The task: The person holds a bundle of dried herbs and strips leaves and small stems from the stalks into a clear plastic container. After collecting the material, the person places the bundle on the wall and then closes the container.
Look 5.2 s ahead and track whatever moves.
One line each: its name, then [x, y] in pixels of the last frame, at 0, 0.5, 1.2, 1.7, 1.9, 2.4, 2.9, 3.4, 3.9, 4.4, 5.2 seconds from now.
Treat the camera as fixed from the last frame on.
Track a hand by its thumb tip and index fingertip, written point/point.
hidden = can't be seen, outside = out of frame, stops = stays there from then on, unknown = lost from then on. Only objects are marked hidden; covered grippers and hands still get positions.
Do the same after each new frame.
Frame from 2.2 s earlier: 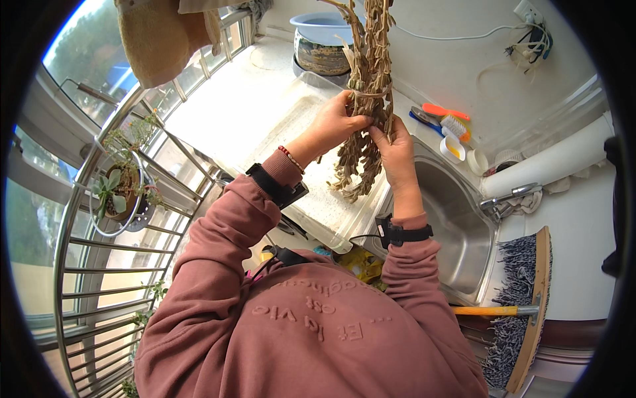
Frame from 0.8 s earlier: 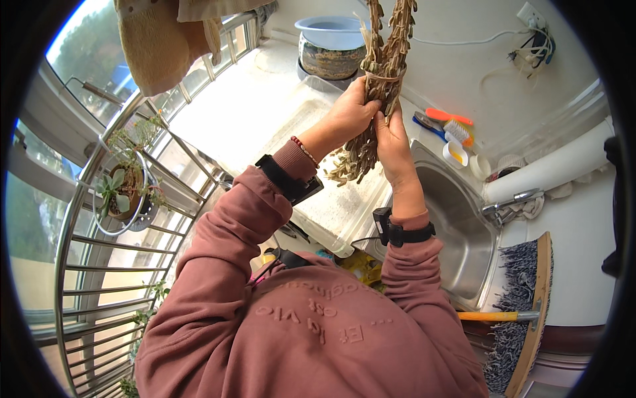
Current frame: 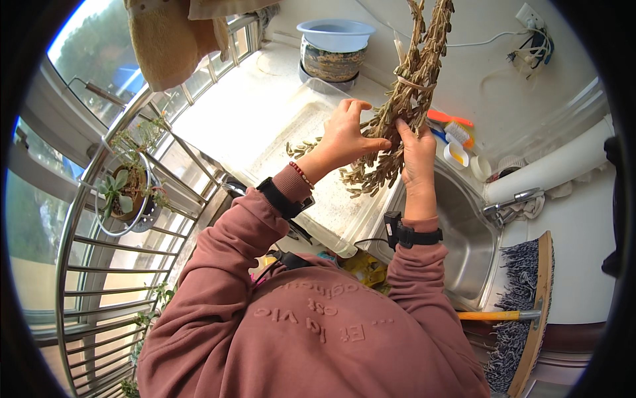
tied bundle of dried herb stalks: [412, 88] [408, 82] [413, 77] [412, 79] [406, 79] [400, 89] [400, 97] [370, 92] [380, 87] [364, 83] [360, 75]
left hand: [385, 143]/[368, 105] [369, 135]/[379, 119] [352, 122]/[352, 109] [370, 135]/[368, 109] [362, 131]/[361, 111] [387, 144]/[388, 125] [372, 131]/[361, 116] [354, 97]/[360, 94] [354, 87]/[359, 83] [369, 117]/[358, 90] [364, 117]/[366, 90]
right hand: [400, 119]/[400, 111] [380, 132]/[396, 107] [392, 130]/[404, 110] [387, 131]/[396, 109] [387, 133]/[398, 112] [389, 132]/[402, 112] [379, 135]/[388, 121] [369, 136]/[380, 119] [372, 128]/[376, 113] [367, 131]/[374, 112] [374, 98]/[406, 58]

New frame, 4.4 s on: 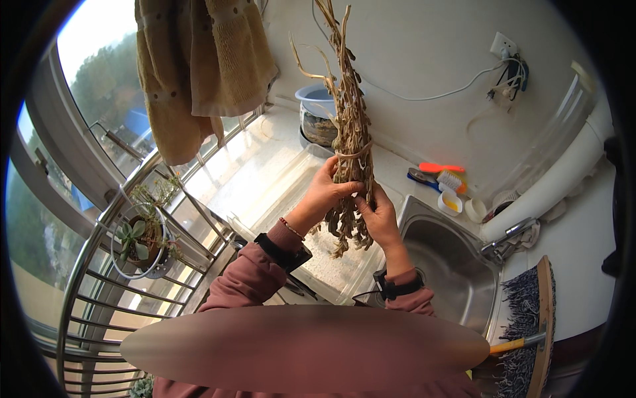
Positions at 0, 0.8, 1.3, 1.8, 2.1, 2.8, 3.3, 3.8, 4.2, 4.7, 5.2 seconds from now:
tied bundle of dried herb stalks: [354, 151] [348, 146] [363, 156] [378, 154] [360, 135] [355, 129] [367, 132] [367, 125] [368, 128] [364, 119] [363, 113]
left hand: [359, 183]/[350, 157] [356, 182]/[357, 157] [361, 187]/[362, 161] [369, 217]/[360, 165] [363, 195]/[353, 162] [358, 182]/[356, 158] [367, 199]/[360, 166] [366, 186]/[355, 153] [363, 185]/[358, 158] [367, 188]/[356, 154] [361, 181]/[351, 148]
right hand: [359, 195]/[365, 176] [359, 169]/[386, 127] [347, 181]/[359, 157] [366, 167]/[370, 158] [405, 172]/[398, 165] [357, 206]/[359, 191] [365, 197]/[368, 184] [370, 190]/[365, 176] [372, 187]/[366, 173] [368, 187]/[371, 169] [363, 188]/[378, 163]

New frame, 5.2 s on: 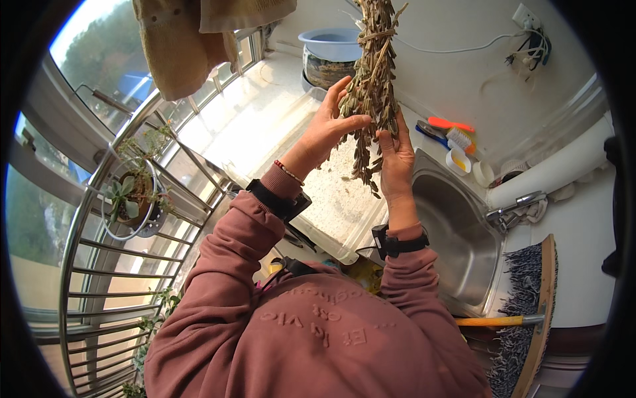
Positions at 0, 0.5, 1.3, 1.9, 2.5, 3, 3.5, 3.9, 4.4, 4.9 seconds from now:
tied bundle of dried herb stalks: [376, 52] [366, 48] [373, 79] [374, 81] [386, 81] [415, 82] [433, 86] [424, 82] [425, 80] [415, 78]
left hand: [372, 122]/[360, 88] [360, 131]/[347, 87] [358, 130]/[354, 107] [373, 148]/[352, 109] [362, 116]/[354, 103] [358, 143]/[340, 116] [323, 181]/[316, 175] [335, 189]/[331, 179] [337, 172]/[330, 173] [331, 183]/[326, 176]
right hand: [372, 132]/[390, 107] [362, 150]/[375, 117] [369, 138]/[384, 108] [370, 138]/[382, 106] [386, 131]/[391, 110] [406, 130]/[413, 110] [423, 131]/[431, 111] [414, 129]/[425, 108] [413, 128]/[424, 107] [406, 125]/[417, 102]

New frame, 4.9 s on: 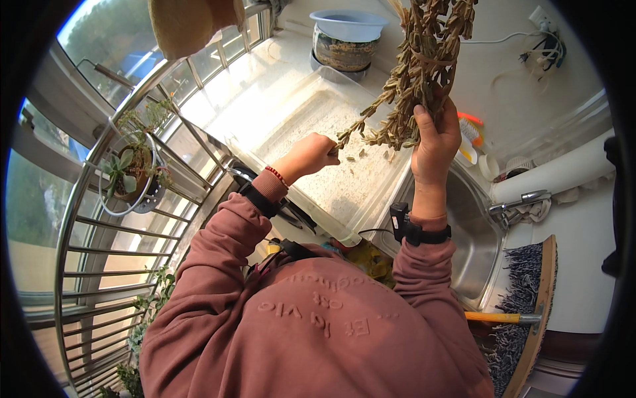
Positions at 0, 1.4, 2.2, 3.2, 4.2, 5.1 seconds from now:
tied bundle of dried herb stalks: [429, 62] [390, 63] [379, 71] [412, 77] [463, 63] [480, 94]
left hand: [336, 163]/[331, 156] [377, 142]/[361, 106] [386, 111]/[380, 90] [396, 102]/[369, 61] [429, 100]/[434, 76] [421, 156]/[430, 145]
right hand: [419, 106]/[431, 85] [389, 104]/[400, 85] [415, 123]/[418, 105] [426, 95]/[418, 73] [423, 86]/[408, 39] [496, 136]/[512, 126]

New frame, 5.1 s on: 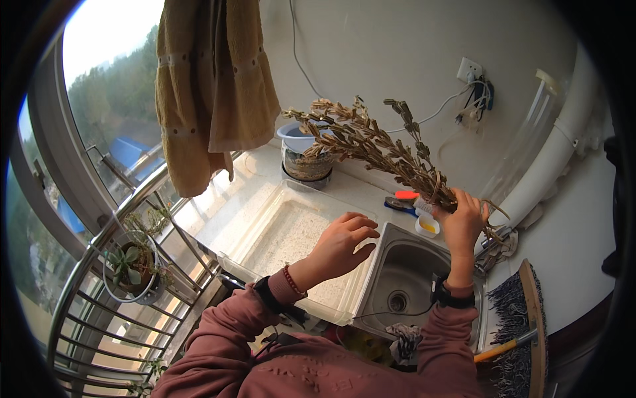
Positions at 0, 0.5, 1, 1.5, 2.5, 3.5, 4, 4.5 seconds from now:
tied bundle of dried herb stalks: [417, 177] [443, 152] [392, 148] [365, 174] [371, 172] [358, 175] [373, 184] [407, 176]
left hand: [373, 246]/[378, 237] [361, 202]/[361, 183] [364, 162]/[356, 137] [362, 209]/[355, 166] [366, 217]/[366, 178] [363, 206]/[361, 185] [370, 217]/[372, 198] [353, 227]/[342, 192]
right hand: [438, 207]/[449, 193] [422, 173]/[424, 163] [369, 175]/[376, 160] [348, 211]/[360, 184] [367, 204]/[375, 166] [344, 232]/[346, 229] [361, 196]/[378, 176] [389, 183]/[399, 172]

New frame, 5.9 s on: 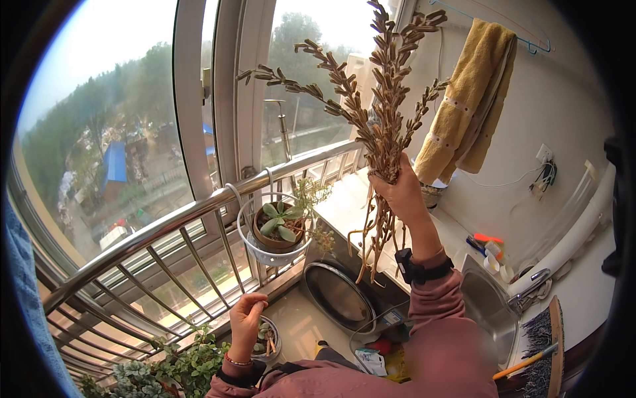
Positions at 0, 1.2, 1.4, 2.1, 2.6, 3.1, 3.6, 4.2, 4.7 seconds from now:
tied bundle of dried herb stalks: [386, 149] [408, 80] [405, 75] [403, 80] [389, 83] [384, 100] [375, 110] [375, 116] [375, 117]
left hand: [261, 303]/[264, 299] [179, 318]/[180, 316] [183, 316]/[184, 315] [194, 302]/[196, 302] [196, 304]/[199, 303] [213, 289]/[210, 287] [215, 288]/[214, 285] [218, 291]/[214, 291] [202, 305]/[203, 304]
right hand: [373, 177]/[383, 157] [396, 83]/[407, 80] [393, 79]/[402, 76] [393, 83]/[400, 80] [380, 89]/[388, 84] [375, 106]/[384, 100] [367, 118]/[371, 113] [367, 124]/[383, 122] [382, 134]/[388, 134]

